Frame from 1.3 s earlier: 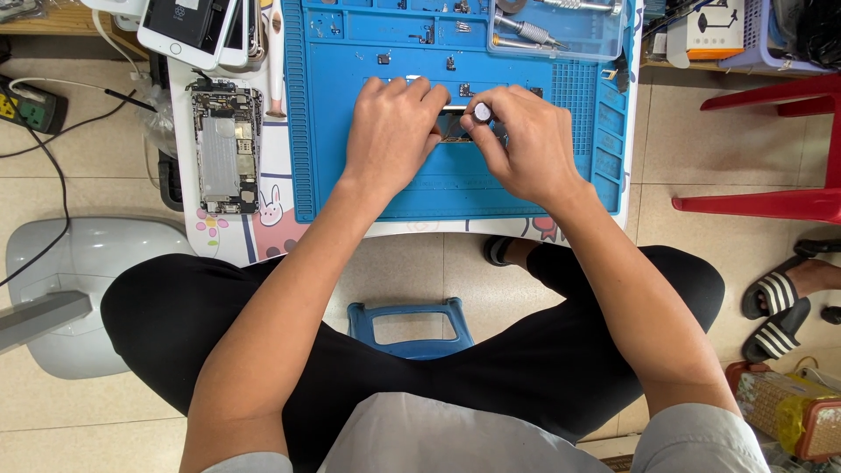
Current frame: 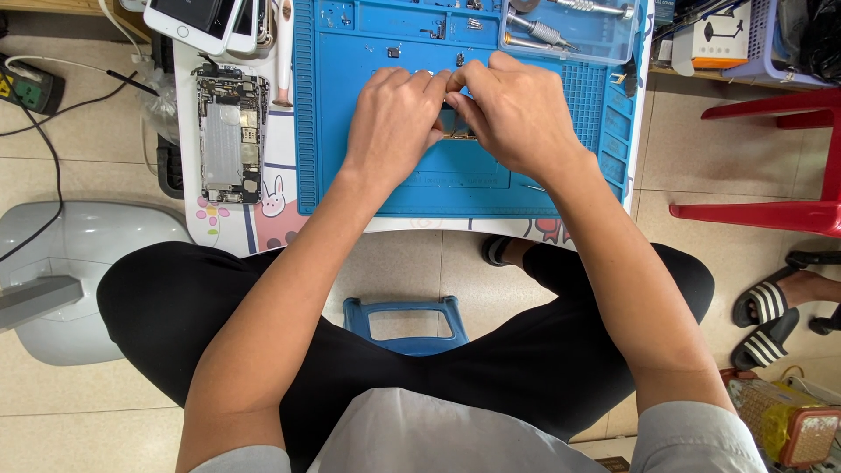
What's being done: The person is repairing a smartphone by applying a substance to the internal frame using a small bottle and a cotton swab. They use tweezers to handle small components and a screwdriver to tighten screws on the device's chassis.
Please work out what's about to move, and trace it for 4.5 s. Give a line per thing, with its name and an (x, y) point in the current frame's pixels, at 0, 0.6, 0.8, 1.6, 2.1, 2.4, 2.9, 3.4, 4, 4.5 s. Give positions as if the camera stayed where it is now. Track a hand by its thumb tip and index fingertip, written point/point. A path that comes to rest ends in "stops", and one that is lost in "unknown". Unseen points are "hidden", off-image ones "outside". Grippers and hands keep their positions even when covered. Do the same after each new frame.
silver precision screwdriver: hidden hidden hidden hidden hidden hidden hidden (545, 118) (500, 146) (474, 163)
left hand: (432, 120)/(442, 77) (427, 115)/(430, 101) (433, 118)/(433, 103) (428, 114)/(430, 101) (426, 116)/(432, 101) (431, 123)/(431, 103) (431, 121)/(433, 89) (437, 123)/(435, 112) (440, 126)/(437, 102) (443, 129)/(439, 102)
right hand: (455, 91)/(464, 88) (463, 97)/(465, 90) (467, 96)/(463, 90) (449, 92)/(465, 86) (452, 93)/(462, 88) (467, 95)/(459, 97) (461, 95)/(456, 92) (557, 94)/(561, 102) (481, 161)/(464, 137) (479, 165)/(460, 142)

